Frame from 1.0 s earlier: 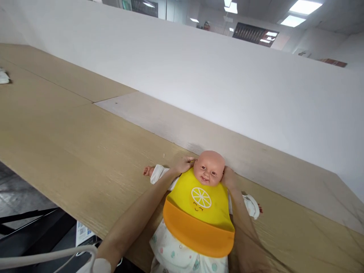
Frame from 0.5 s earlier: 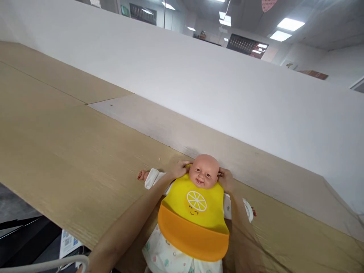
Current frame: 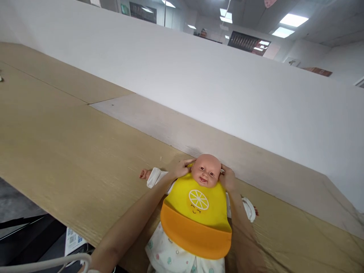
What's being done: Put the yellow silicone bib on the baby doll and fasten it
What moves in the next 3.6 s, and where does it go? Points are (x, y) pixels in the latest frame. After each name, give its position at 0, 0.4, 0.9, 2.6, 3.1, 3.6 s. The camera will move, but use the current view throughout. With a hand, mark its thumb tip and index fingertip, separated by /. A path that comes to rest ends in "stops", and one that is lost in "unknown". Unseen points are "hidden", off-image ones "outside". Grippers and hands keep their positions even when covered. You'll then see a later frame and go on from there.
yellow silicone bib with orange pocket: (197, 213) (196, 213) (195, 211) (194, 207) stops
left hand: (193, 169)/(200, 160) (190, 168)/(198, 160) (190, 167)/(196, 161) (189, 170)/(191, 169) (188, 171)/(187, 167) (190, 171)/(195, 167)

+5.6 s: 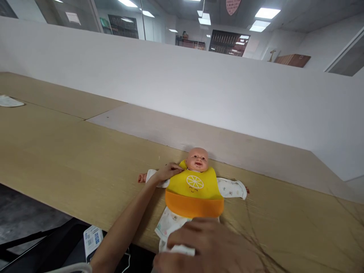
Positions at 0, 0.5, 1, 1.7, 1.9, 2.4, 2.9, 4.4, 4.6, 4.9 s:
yellow silicone bib with orange pocket: (195, 191) (199, 190) (198, 191) (197, 188) (196, 188) (194, 183) (194, 183) (194, 183) (194, 183) (191, 181)
left hand: (182, 171)/(184, 172) (183, 170)/(185, 170) (183, 169)/(183, 168) (182, 167)/(182, 167) (182, 166)/(183, 168) (173, 168)/(175, 163) (170, 166)/(166, 169) (168, 159)/(170, 162) (176, 159)/(173, 154) (186, 163)/(177, 159)

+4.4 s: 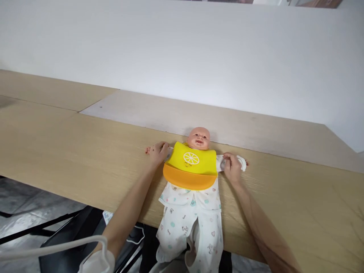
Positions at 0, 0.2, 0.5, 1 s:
left hand: (166, 144)/(169, 148) (174, 144)/(171, 139) (185, 147)/(177, 144) (190, 147)/(190, 147)
right hand: (228, 159)/(223, 155) (218, 154)/(215, 152) (211, 154)/(212, 149) (210, 155)/(210, 150)

